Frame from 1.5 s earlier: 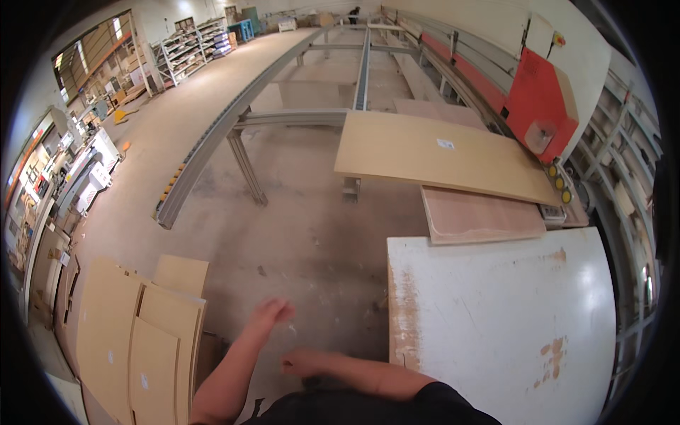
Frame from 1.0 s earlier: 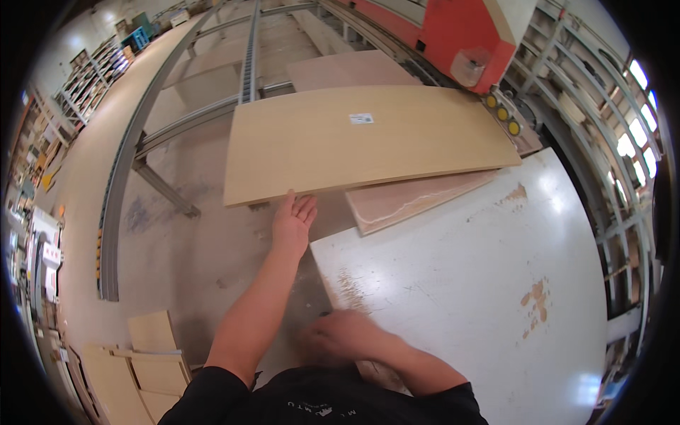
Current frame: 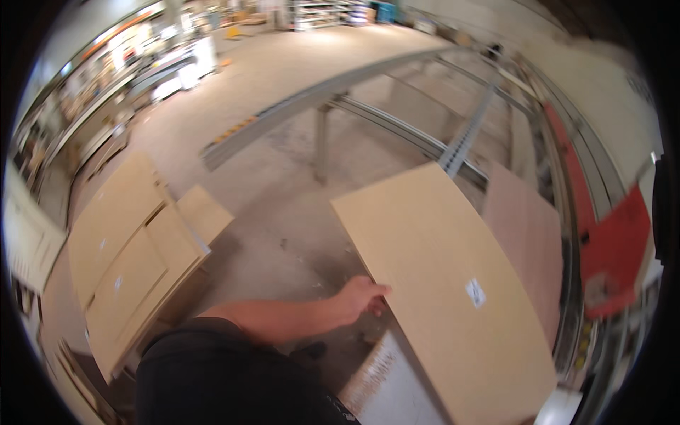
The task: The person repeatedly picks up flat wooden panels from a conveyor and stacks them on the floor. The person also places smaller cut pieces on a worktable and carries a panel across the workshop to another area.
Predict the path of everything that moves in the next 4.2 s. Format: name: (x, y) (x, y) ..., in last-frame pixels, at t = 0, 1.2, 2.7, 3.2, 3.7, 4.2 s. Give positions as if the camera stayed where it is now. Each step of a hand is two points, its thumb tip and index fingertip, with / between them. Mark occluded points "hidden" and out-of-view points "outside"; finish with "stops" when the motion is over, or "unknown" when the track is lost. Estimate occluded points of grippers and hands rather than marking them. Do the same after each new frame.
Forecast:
long tan wooden panel with label: (452, 297) (124, 313) (126, 296) stops
left hand: (386, 288)/(389, 290) (132, 374)/(141, 371) (125, 314)/(115, 314) stops
right hand: (536, 420)/(528, 420) (212, 207)/(227, 212) (170, 263)/(165, 251) unknown

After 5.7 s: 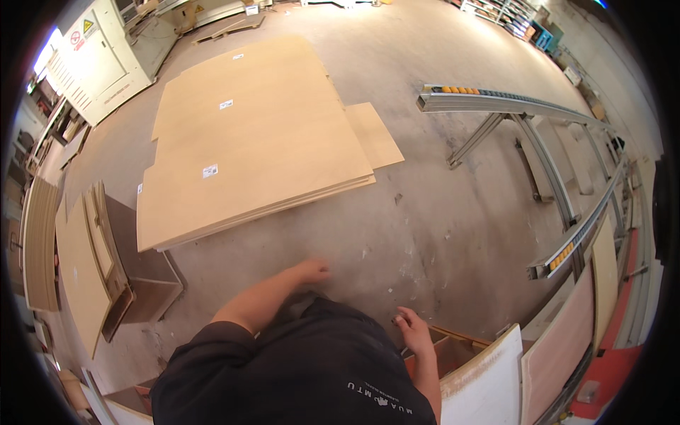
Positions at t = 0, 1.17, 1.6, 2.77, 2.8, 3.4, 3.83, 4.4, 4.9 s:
wide tan wooden panel with label: (603, 276) (603, 276) (583, 349) (546, 378) (543, 377) (542, 216) (172, 197) (120, 224) (119, 233)
left hand: (326, 275)/(325, 273) (477, 284)/(475, 283) (543, 292)/(537, 294) (500, 268)/(488, 268) (499, 269)/(487, 268) (436, 199)/(437, 194) (147, 233)/(173, 218) (100, 318)/(100, 298) (109, 309)/(110, 301)
right hand: (398, 320)/(401, 310) (492, 370)/(500, 365) (489, 374)/(493, 370) outside outside (547, 392)/(539, 386) (497, 243)/(477, 213) (223, 105)/(245, 108) (180, 132)/(197, 129)

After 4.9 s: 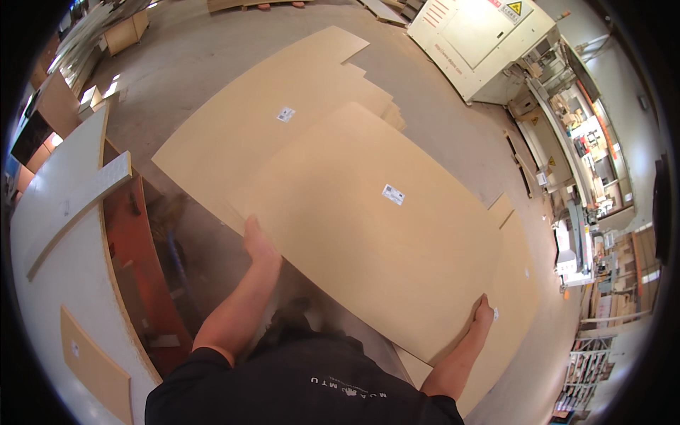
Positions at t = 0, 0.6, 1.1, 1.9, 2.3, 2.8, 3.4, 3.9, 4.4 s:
wide tan wooden panel with label: (367, 218) (332, 172) (310, 158) (294, 126) outside stops
left hand: (253, 216)/(263, 208) (275, 257)/(278, 255) (197, 235)/(199, 240) (233, 176)/(223, 159) (215, 165)/(210, 152) (285, 170)/(282, 160) (360, 330)/(359, 321) (363, 362)/(359, 360) outside
right hand: (483, 294)/(481, 303) (378, 280)/(362, 275) (363, 264)/(354, 261) (354, 310)/(354, 308) (323, 299)/(322, 294) (348, 335)/(348, 334) outside outside outside

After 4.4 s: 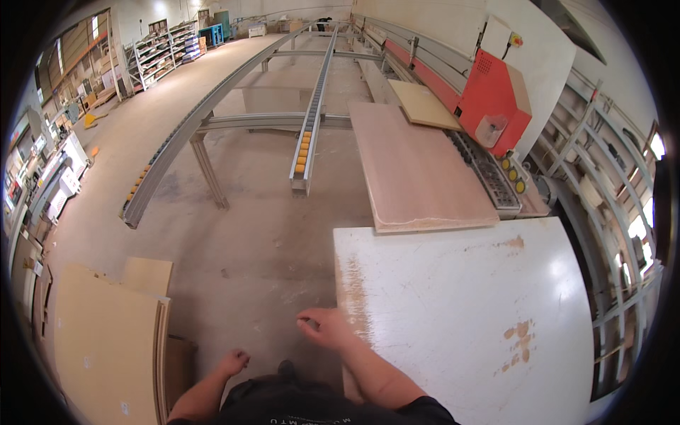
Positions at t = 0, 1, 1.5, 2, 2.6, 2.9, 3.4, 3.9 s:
smaller tan wooden panel with label: (423, 104) (423, 104) (423, 104) (478, 199) (474, 222) (468, 240) (476, 333) (436, 393)
left hand: (248, 356)/(247, 359) (248, 357)/(248, 360) (250, 363)/(249, 365) (316, 293)/(318, 292) (403, 266)/(406, 269) (379, 276)/(384, 278) (368, 308)/(377, 308) (378, 270)/(383, 251)
right hand: (299, 322)/(298, 314) (294, 332)/(292, 323) (454, 264)/(452, 260) (477, 250)/(477, 246) (516, 287)/(519, 284) (514, 276)/(507, 288) (485, 409)/(469, 411) outside

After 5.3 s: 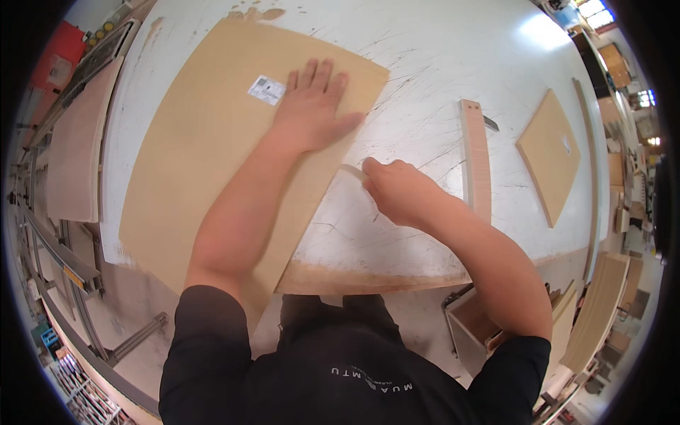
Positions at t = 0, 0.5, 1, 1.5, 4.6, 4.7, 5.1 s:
smaller tan wooden panel with label: (234, 154) (239, 159) (231, 168) (221, 186) (243, 165) (237, 162) (235, 164)
thin edge banding strip: (354, 172) (354, 220) (341, 334) (340, 395) hidden hidden hidden
left hand: (356, 115)/(341, 71) (362, 121)/(351, 73) (365, 134)/(351, 76) (363, 144)/(355, 79) (185, 186)/(176, 172) (176, 208)/(165, 197) (177, 226)/(163, 223)
right hand: (377, 189)/(376, 184) (404, 255)/(407, 252) (424, 396)/(425, 391) outside unknown

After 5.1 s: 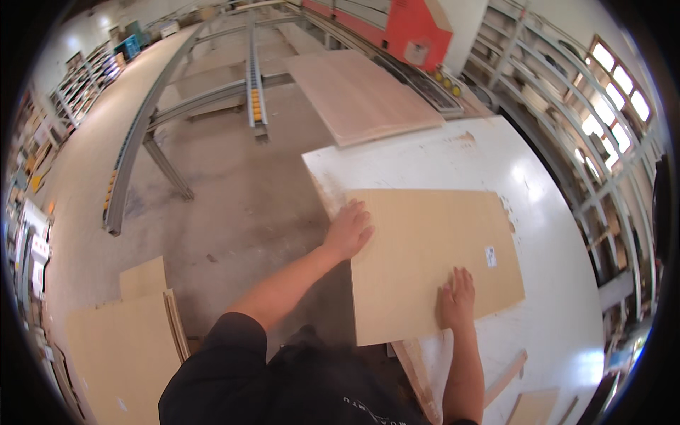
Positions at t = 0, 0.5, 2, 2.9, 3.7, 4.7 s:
smaller tan wooden panel with label: (433, 260) (476, 265) (494, 270) stops
wooden stick with metal blade: (506, 379) (506, 379) (506, 379) (354, 300) (425, 364) (352, 296)
left hand: (370, 230)/(364, 215) (409, 277)/(414, 261) (381, 257)/(389, 246) (358, 217)/(363, 203) (348, 208)/(354, 185) (357, 208)/(363, 190)
right hand: (449, 288)/(459, 270) (498, 290)/(504, 276) (469, 349)/(483, 342) (367, 349)/(382, 316) (431, 356)/(440, 355) (381, 292)/(374, 277)

